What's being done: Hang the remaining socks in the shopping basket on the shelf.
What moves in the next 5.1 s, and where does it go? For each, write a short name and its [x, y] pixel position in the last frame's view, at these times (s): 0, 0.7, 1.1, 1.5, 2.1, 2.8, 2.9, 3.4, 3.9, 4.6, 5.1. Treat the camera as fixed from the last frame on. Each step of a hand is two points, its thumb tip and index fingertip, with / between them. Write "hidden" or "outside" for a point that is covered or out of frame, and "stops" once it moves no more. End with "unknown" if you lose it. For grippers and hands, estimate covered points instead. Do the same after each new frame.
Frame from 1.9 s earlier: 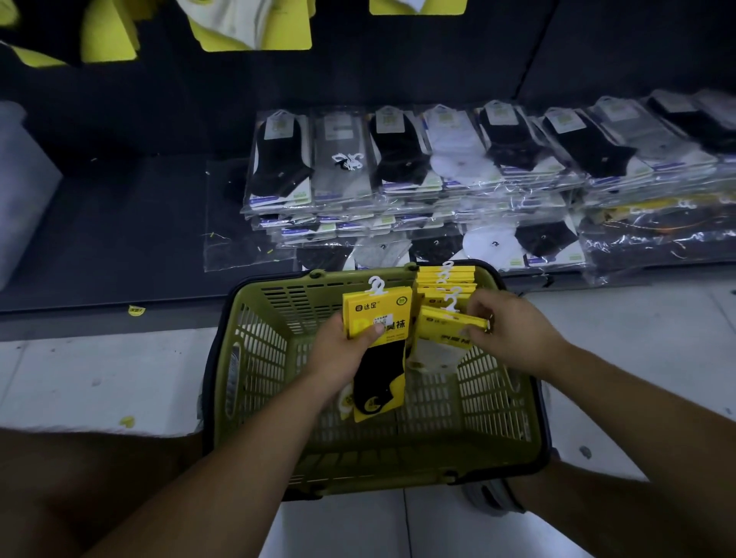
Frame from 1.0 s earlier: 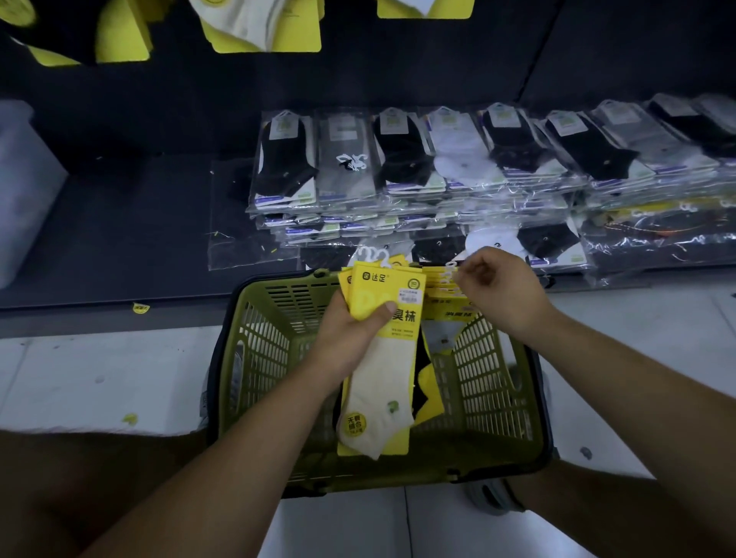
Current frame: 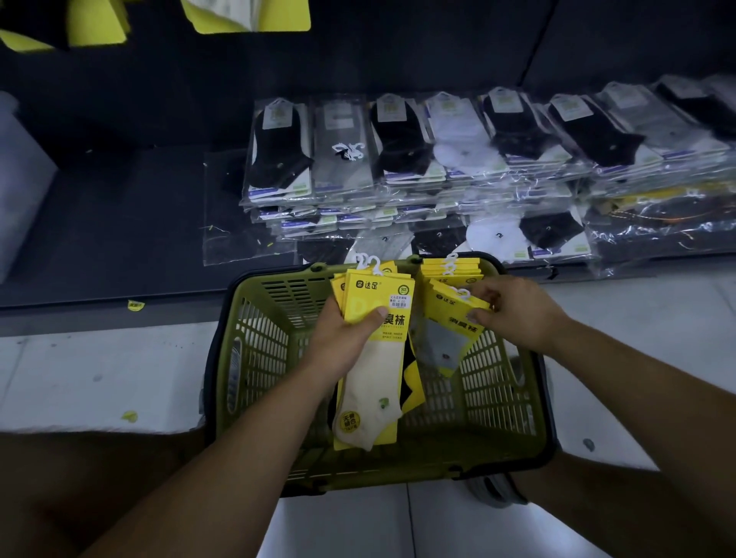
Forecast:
black sock pack on yellow card: hidden hidden hidden hidden hidden hidden hidden [430, 297] [448, 261] [416, 258] [382, 124]
gray sock pack on yellow card: hidden hidden [444, 303] [440, 305] [458, 310] [373, 362] [376, 365] [363, 360] [355, 342] [303, 253] hidden
gray sock pack on yellow card: [446, 328] [417, 352] [380, 356] [373, 357] [363, 345] hidden hidden hidden hidden hidden hidden
cream sock pack on yellow card: [373, 359] [358, 338] hidden hidden hidden hidden hidden hidden hidden hidden hidden
left hand: [383, 306]/[372, 294] [363, 274]/[370, 270] [385, 298]/[368, 288] [376, 299]/[358, 289] [364, 294]/[347, 280] [368, 283]/[356, 277] [370, 298]/[355, 281] [356, 304]/[337, 287] [348, 285]/[323, 265] [317, 58]/[285, 60] outside
right hand: [471, 315]/[474, 304] [437, 259]/[428, 264] [460, 267]/[457, 268] [464, 291]/[461, 270] [492, 276]/[492, 268] [404, 271]/[408, 266] [412, 257]/[417, 257] [450, 282]/[455, 265] [479, 197]/[482, 192] [438, 16]/[456, 5] outside

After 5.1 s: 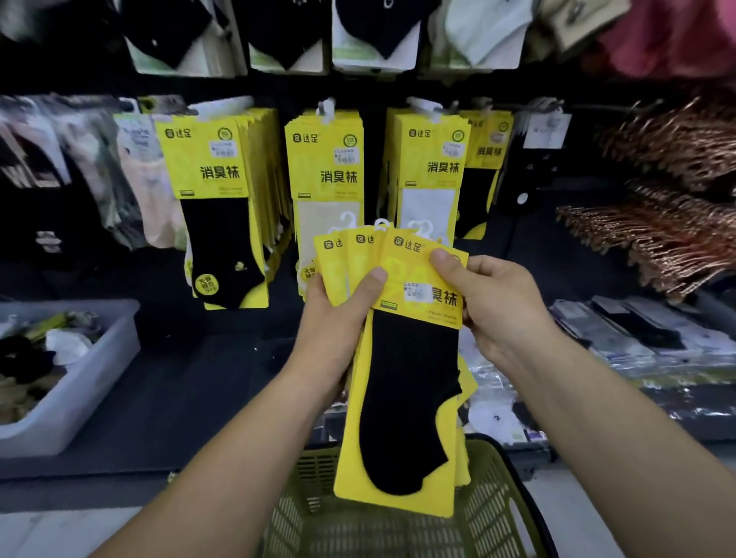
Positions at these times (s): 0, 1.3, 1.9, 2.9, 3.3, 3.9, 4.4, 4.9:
black sock pack on yellow card: [408, 368] [450, 209] [425, 185] hidden hidden hidden hidden hidden
black sock pack on yellow card: hidden [328, 229] [329, 228] [433, 191] [412, 175] [380, 116] stops
gray sock pack on yellow card: hidden hidden hidden [362, 295] [366, 296] [381, 303] [380, 305] [444, 230]
gray sock pack on yellow card: hidden hidden hidden hidden hidden [332, 228] [348, 237] [359, 304]
left hand: [384, 271]/[362, 259] [356, 238]/[325, 211] [356, 234]/[324, 213] [351, 236]/[321, 214] [352, 234]/[322, 215] [359, 240]/[331, 219] [370, 256]/[332, 221] [363, 243]/[326, 215]
right hand: [433, 250]/[440, 273] [476, 119]/[457, 139] [431, 150]/[441, 178] [474, 126]/[467, 150] [451, 148]/[466, 158] [401, 210]/[409, 216] [401, 194]/[398, 209] [470, 108]/[463, 117]

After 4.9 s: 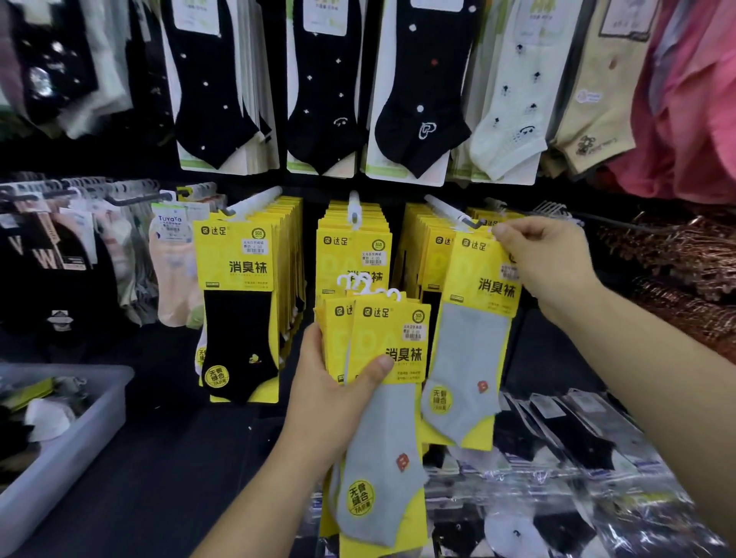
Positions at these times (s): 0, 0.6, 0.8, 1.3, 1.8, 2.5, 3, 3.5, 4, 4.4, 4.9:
gray sock pack on yellow card: [471, 339] [451, 308] [448, 306] [453, 304] [449, 304] [459, 255] [459, 255] hidden hidden hidden hidden
gray sock pack on yellow card: [385, 423] [382, 423] [386, 423] [389, 422] [394, 423] [464, 383] [474, 319] [453, 307] [458, 290] [458, 290] hidden
gray sock pack on yellow card: hidden hidden hidden hidden hidden [381, 421] [384, 418] [387, 417] [396, 415] [445, 371] [471, 324]
left hand: [391, 354]/[354, 322] [391, 358]/[353, 321] [393, 355]/[355, 322] [393, 356]/[356, 325] [390, 357]/[360, 324] [379, 351]/[360, 330] [384, 350]/[360, 325] [383, 349]/[360, 327] [386, 344]/[360, 318] [375, 343]/[358, 318] [374, 339]/[358, 314]
right hand: [495, 223]/[489, 232] [478, 228]/[468, 231] [470, 235]/[478, 227] [472, 255]/[491, 228] [471, 245]/[499, 253] [473, 284]/[463, 290] [492, 237]/[483, 251] [476, 247]/[495, 264] [399, 323]/[418, 332] [473, 293]/[472, 299] [492, 255]/[497, 257]

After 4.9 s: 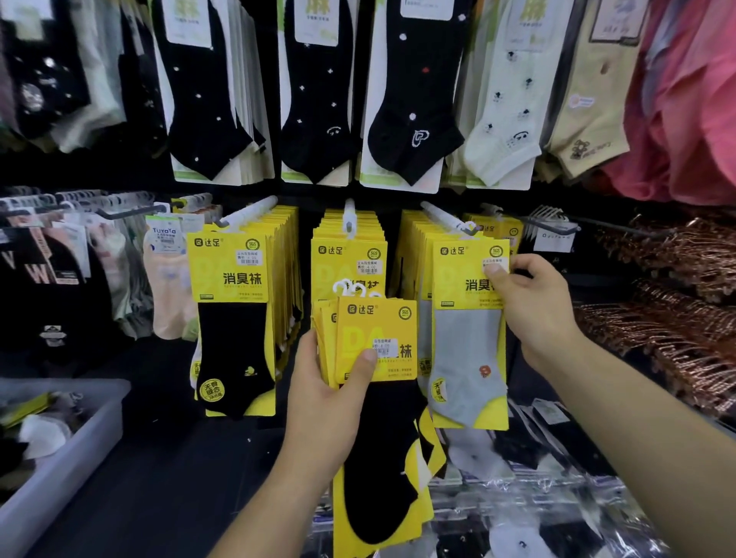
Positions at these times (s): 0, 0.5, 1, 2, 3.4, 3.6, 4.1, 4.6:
gray sock pack on yellow card: [469, 331] [457, 322] [457, 322] hidden hidden hidden hidden hidden
black sock pack on yellow card: [379, 420] [382, 419] [392, 427] [461, 351] [388, 346] stops
cream sock pack on yellow card: hidden hidden hidden [383, 433] [381, 433] [386, 429] [358, 439] [362, 382]
left hand: [370, 349]/[354, 324] [375, 349]/[355, 323] [372, 357]/[354, 326] [363, 346]/[352, 320] [372, 347]/[347, 315] [349, 346]/[338, 317] [332, 355]/[314, 323] [311, 351]/[298, 320]
right hand: [488, 261]/[494, 264] [446, 284]/[457, 313] [409, 326]/[416, 334] [479, 234]/[480, 244] [395, 326]/[407, 336] [396, 324]/[402, 330] [364, 298]/[365, 316] [372, 240]/[368, 258]

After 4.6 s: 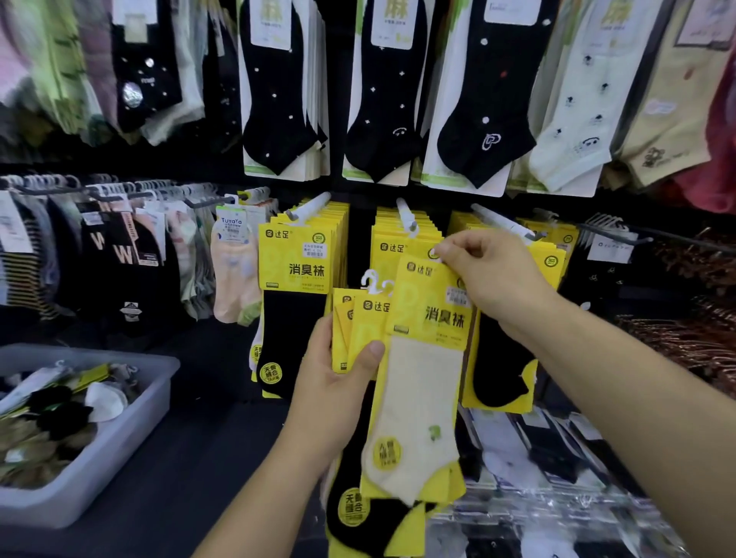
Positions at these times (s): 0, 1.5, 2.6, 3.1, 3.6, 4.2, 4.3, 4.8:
cream sock pack on yellow card: [419, 377] [406, 280] hidden hidden hidden hidden hidden hidden
black sock pack with yellow emblem: [359, 443] [363, 425] [427, 335] [420, 339] [406, 308] [405, 250] [405, 250] hidden
black sock pack with round sticker: hidden [421, 474] [346, 410] [343, 408] [352, 412] [405, 377] [416, 365] [408, 330]
cream sock pack on yellow card: hidden hidden [300, 459] [296, 457] [295, 459] [337, 416] [343, 410] [330, 409]
left hand: [378, 343]/[363, 312] [337, 339]/[335, 315] [323, 338]/[321, 316] [319, 337]/[318, 315] [325, 337]/[324, 313] [344, 333]/[342, 314] [342, 336]/[343, 318] [331, 338]/[332, 322]
right hand: [437, 240]/[433, 257] [390, 306]/[393, 320] [437, 235]/[439, 232] [422, 240]/[429, 239] [420, 251]/[446, 239] [432, 271]/[440, 265] [447, 260]/[453, 254] [434, 243]/[447, 238]

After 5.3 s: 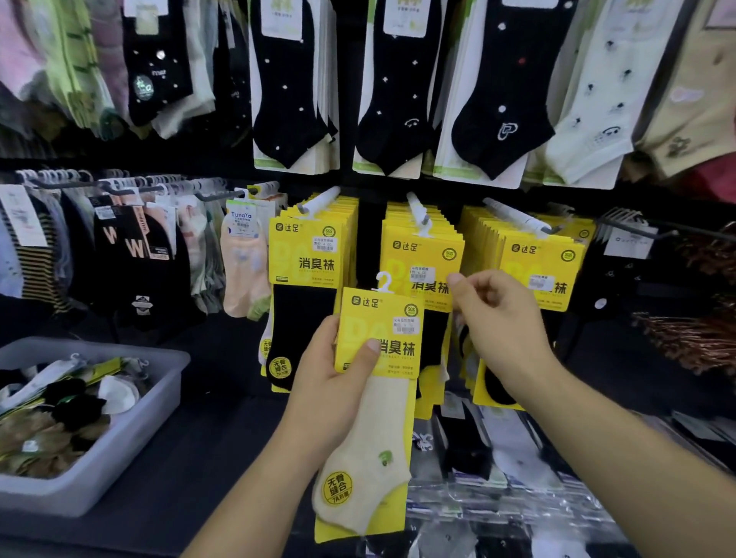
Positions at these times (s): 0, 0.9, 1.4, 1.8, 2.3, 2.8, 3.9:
black sock pack with round sticker: [432, 316] [432, 316] [432, 316] [432, 316] [432, 316] [414, 323] [412, 321]
cream sock pack on yellow card: [374, 412] [541, 339] [528, 330] [516, 319] [527, 327] stops
left hand: [372, 338]/[374, 323] [528, 311]/[519, 272] [538, 277]/[493, 263] [519, 271]/[498, 259] [521, 347]/[516, 313] [407, 294]/[392, 278] [404, 278]/[377, 264]
right hand: [450, 275]/[455, 294] [585, 255]/[592, 259] [560, 278]/[554, 258] [541, 276]/[534, 259] [572, 297]/[585, 281] [437, 296]/[461, 275] [425, 283]/[442, 262]

